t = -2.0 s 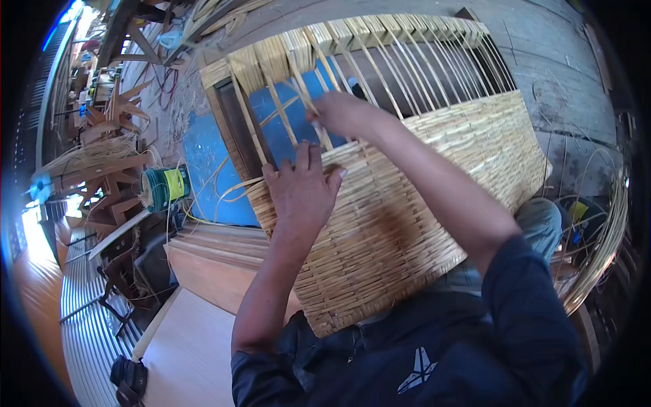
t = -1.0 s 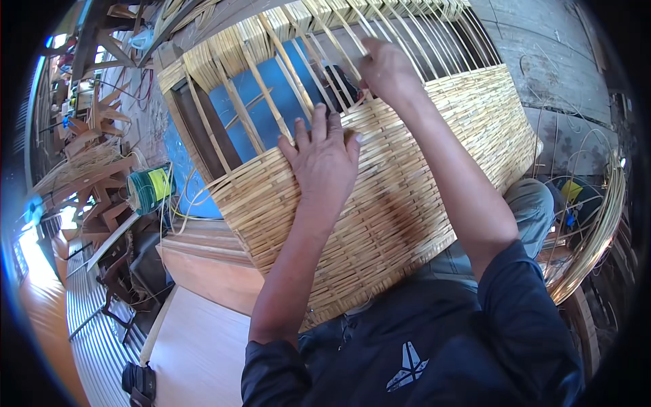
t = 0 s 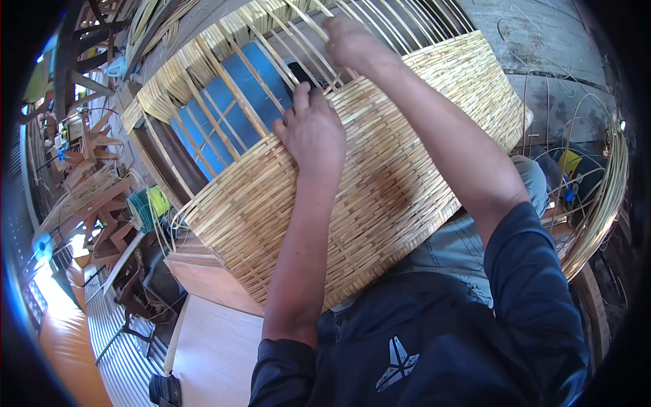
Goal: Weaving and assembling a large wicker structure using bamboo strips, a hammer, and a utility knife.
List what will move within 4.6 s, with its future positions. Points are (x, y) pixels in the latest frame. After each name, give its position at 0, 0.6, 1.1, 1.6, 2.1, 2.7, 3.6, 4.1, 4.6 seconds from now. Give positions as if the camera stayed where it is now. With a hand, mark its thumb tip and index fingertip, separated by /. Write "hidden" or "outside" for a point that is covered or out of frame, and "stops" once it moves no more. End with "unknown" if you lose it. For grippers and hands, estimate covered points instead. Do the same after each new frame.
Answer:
woven wicker panel on wooden frame: (341, 122) (349, 125) (350, 128) (328, 144) (331, 143) (330, 138) (348, 101) (349, 96) (340, 130)
long bamboo weaving strip: (336, 81) (342, 82) (357, 74) (182, 210) (185, 207) (182, 210) hidden hidden hidden
left hand: (325, 106)/(317, 93) (323, 95)/(324, 91) (330, 128)/(318, 107) (172, 210)/(161, 205) (173, 208)/(171, 211) (164, 204)/(171, 206) (336, 73)/(330, 67) (356, 83)/(343, 57) (473, 217)/(472, 187)
right hand: (330, 42)/(322, 18) (339, 50)/(337, 38) (366, 50)/(364, 52) (319, 100)/(314, 95) (321, 107)/(315, 97) (363, 85)/(360, 69) (545, 232)/(544, 224) (519, 280)/(524, 279) (518, 273)/(524, 268)

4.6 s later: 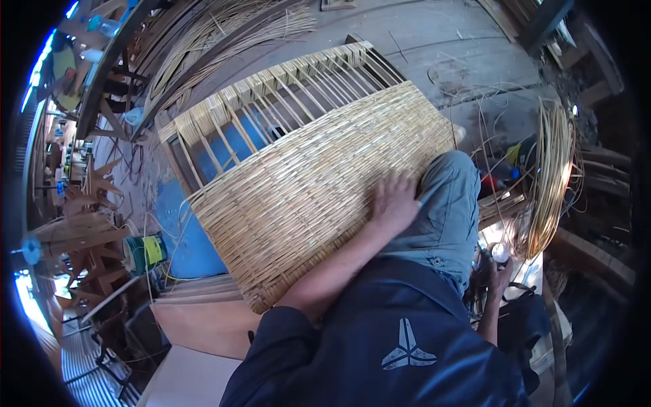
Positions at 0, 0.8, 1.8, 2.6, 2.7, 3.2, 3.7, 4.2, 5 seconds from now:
woven wicker panel on wooden frame: (310, 163) (317, 151) stops
small cup of white glue: (500, 252) (461, 211) (379, 193) (432, 193) (459, 210) (479, 227) (494, 241) stops
short bamboo applicator stick: hidden (494, 177) (400, 196) (478, 209) (514, 229) (546, 249) (437, 138) (355, 126) (346, 117)
left hand: (419, 202)/(412, 180) (432, 226)/(432, 182) (383, 206)/(373, 177) (428, 209)/(435, 180) (451, 222)/(465, 197) (485, 247)/(492, 240) (330, 122)/(327, 118) (320, 120)/(319, 113) (317, 114)/(321, 115)
right hand: (494, 257)/(501, 255) (453, 226)/(476, 199) (400, 205)/(396, 195) (479, 207)/(468, 202) (516, 227)/(509, 217) (555, 272)/(550, 247) (442, 146)/(439, 140) (359, 131)/(358, 131) (352, 121)/(352, 120)

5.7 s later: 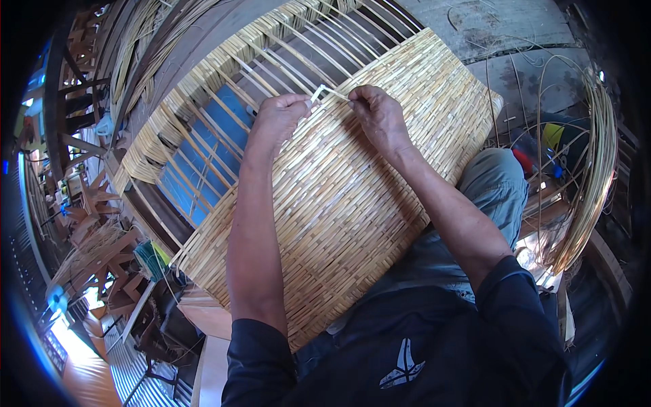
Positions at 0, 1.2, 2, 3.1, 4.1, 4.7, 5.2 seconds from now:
woven wicker panel on wooden frame: (310, 158) (310, 158) (310, 158) (310, 158) (310, 158) (310, 158) (314, 176)
short bamboo applicator stick: (344, 97) (305, 141) (296, 144) (541, 223) hidden hidden hidden
long bamboo weaving strip: (316, 95) (260, 133) (257, 133) (306, 92) (307, 102) (322, 102) (237, 184)
left hand: (307, 106)/(311, 101) (257, 134)/(264, 132) (255, 135)/(261, 130) (301, 100)/(296, 91) (303, 107)/(299, 104) (312, 113)/(311, 109) (168, 227)/(157, 222)
right hand: (353, 105)/(353, 102) (309, 148)/(309, 149) (301, 150)/(302, 153) (534, 245)/(536, 233) (316, 90)/(314, 87) (328, 97)/(322, 91) (293, 147)/(297, 110)

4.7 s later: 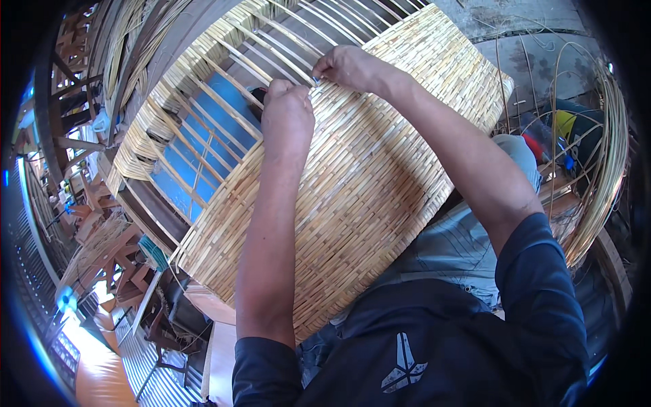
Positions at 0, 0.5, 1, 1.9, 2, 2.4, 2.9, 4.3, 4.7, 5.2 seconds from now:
woven wicker panel on wooden frame: (320, 142) (310, 163) (289, 161) (298, 136) (299, 133) (295, 135) (305, 147) (267, 177) (243, 195) (238, 206)
long bamboo weaving strip: (315, 83) (246, 148) (167, 255) (168, 247) (167, 246) (166, 245) (161, 255) (161, 276) (174, 258) (181, 254)
long bamboo weaving strip: hidden hidden hidden hidden hidden hidden hidden (172, 275) (184, 253) (185, 255)
left hand: (305, 96)/(303, 92) (163, 226)/(151, 220) (158, 237)/(167, 254) (162, 248)/(167, 264) (162, 249)/(167, 266) (164, 250)/(168, 264) (162, 247)/(165, 256) (213, 240)/(186, 230) (174, 243)/(191, 255) (181, 243)/(188, 260)
right hand: (322, 78)/(316, 71) (286, 134)/(289, 94) (289, 136)/(294, 92) unknown

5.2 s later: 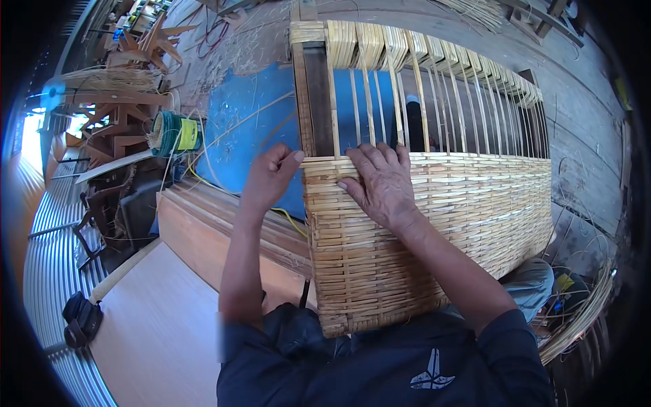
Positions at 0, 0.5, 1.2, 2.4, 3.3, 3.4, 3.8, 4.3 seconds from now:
woven wicker panel on wooden frame: (422, 178) (407, 172) (432, 181) (509, 216) (586, 267) (588, 258) (616, 244) (536, 283)
long bamboo weaving strip: (303, 165) (300, 172) (299, 167) hidden hidden hidden hidden (588, 269)
left hand: (301, 151)/(286, 171) (288, 146)/(289, 171) (284, 144)/(293, 163) (305, 317)/(291, 280) unknown
right hand: (343, 182)/(354, 149) (337, 199)/(353, 150) (330, 199)/(346, 149) (475, 249)/(492, 232) (568, 291)/(574, 270) (580, 306)/(587, 281) unknown

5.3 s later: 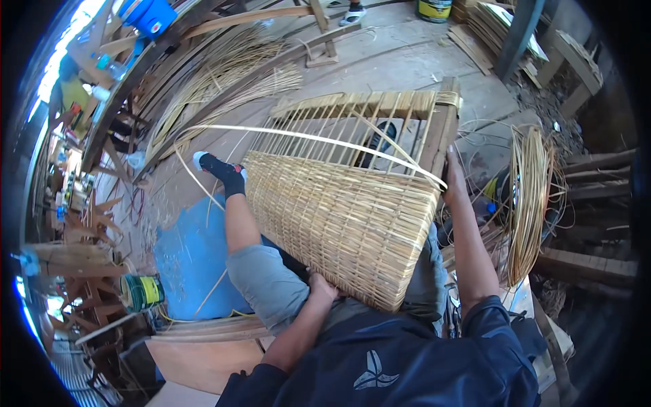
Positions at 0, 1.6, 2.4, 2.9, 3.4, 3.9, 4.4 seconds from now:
woven wicker panel on wooden frame: (351, 198) (387, 181) (370, 177) (344, 184) stops
long bamboo weaving strip: (336, 142) (502, 202) (482, 194) (527, 199) (497, 210) (387, 204) (447, 169)
long bamboo weaving strip: (392, 142) (476, 203) (492, 196) stops
left hand: (311, 262)/(333, 257) (281, 67)/(362, 27) (430, 157)/(439, 155) (399, 165)/(407, 159) (409, 177)/(417, 146) (350, 221)/(347, 223) (435, 164)/(431, 175)
right hand: (451, 146)/(436, 147) (531, 198)/(520, 190) (461, 196)/(456, 194) (599, 229)/(597, 210) (540, 205)/(539, 196) (541, 173)/(543, 172) (479, 177)/(471, 148)

